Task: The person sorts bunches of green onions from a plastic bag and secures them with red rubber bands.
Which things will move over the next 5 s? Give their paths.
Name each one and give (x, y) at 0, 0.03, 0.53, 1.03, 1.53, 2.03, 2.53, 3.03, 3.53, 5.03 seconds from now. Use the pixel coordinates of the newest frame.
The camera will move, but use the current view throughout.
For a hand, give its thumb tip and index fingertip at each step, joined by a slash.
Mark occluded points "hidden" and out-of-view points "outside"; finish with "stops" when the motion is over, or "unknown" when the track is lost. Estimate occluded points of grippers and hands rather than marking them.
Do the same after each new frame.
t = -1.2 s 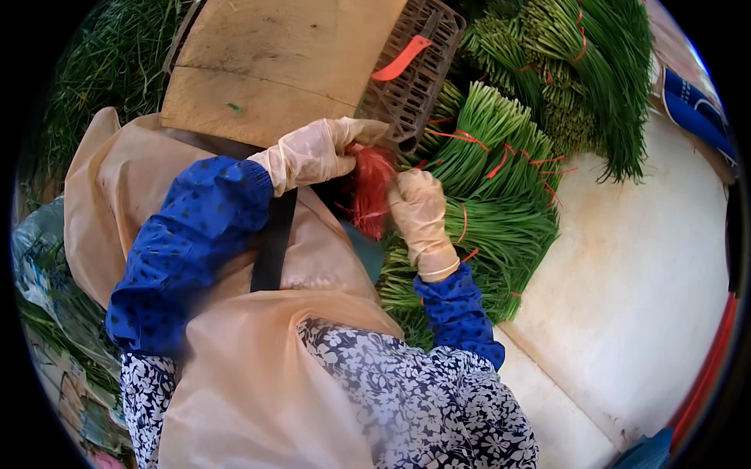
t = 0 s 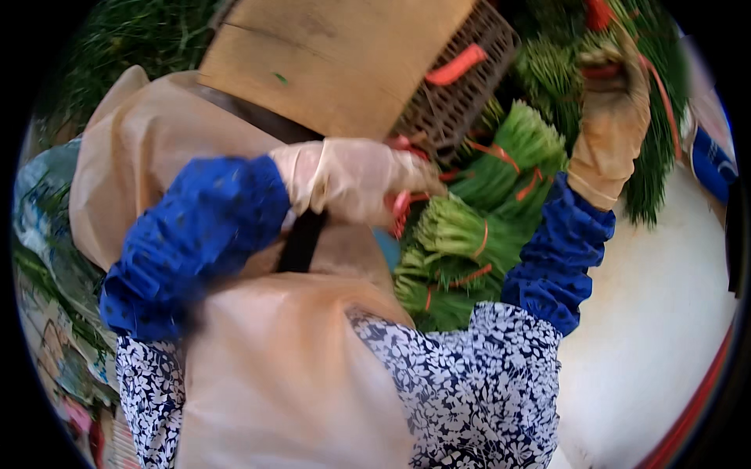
red plastic tie strip: (657, 84) (655, 45) (337, 29) (293, 55) (285, 64) (278, 72) stops
bunch of green onions: hidden hidden hidden hidden (110, 303) (106, 281) (110, 260) (79, 311) (100, 325) (82, 323)
clear plastic bag of green onions: (56, 258) (56, 258) (56, 258) (56, 258) (56, 258) (91, 291) (99, 316) (101, 303) (95, 331) (95, 331)
left hand: (395, 217)/(438, 196) (395, 227)/(437, 204) (310, 108)/(319, 61) (265, 146)/(255, 128) (77, 306)/(77, 299) (166, 338)/(169, 344) (189, 349)/(195, 350) (210, 327)/(198, 313) (114, 327)/(89, 320) (66, 294)/(54, 234)
right hand: (610, 74)/(597, 47) (587, 42)/(565, 12) (384, 24)/outside (322, 18)/outside (58, 282)/(52, 292) (146, 289)/(125, 327) (148, 265)/(143, 287) (84, 307)/(60, 310) (101, 302)/(75, 337) unknown

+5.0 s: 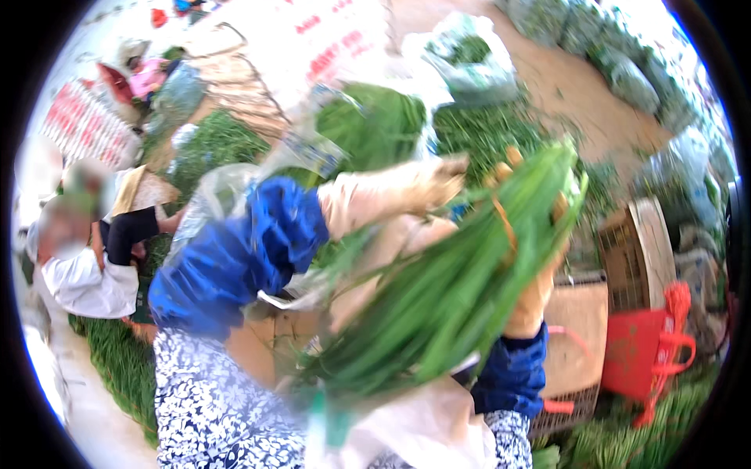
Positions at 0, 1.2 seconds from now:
bunch of green onions: (458, 276) (560, 178)
left hand: (437, 228)/(458, 201) (519, 280)/(530, 265)
right hand: (567, 204)/(539, 164) (536, 237)/(541, 232)

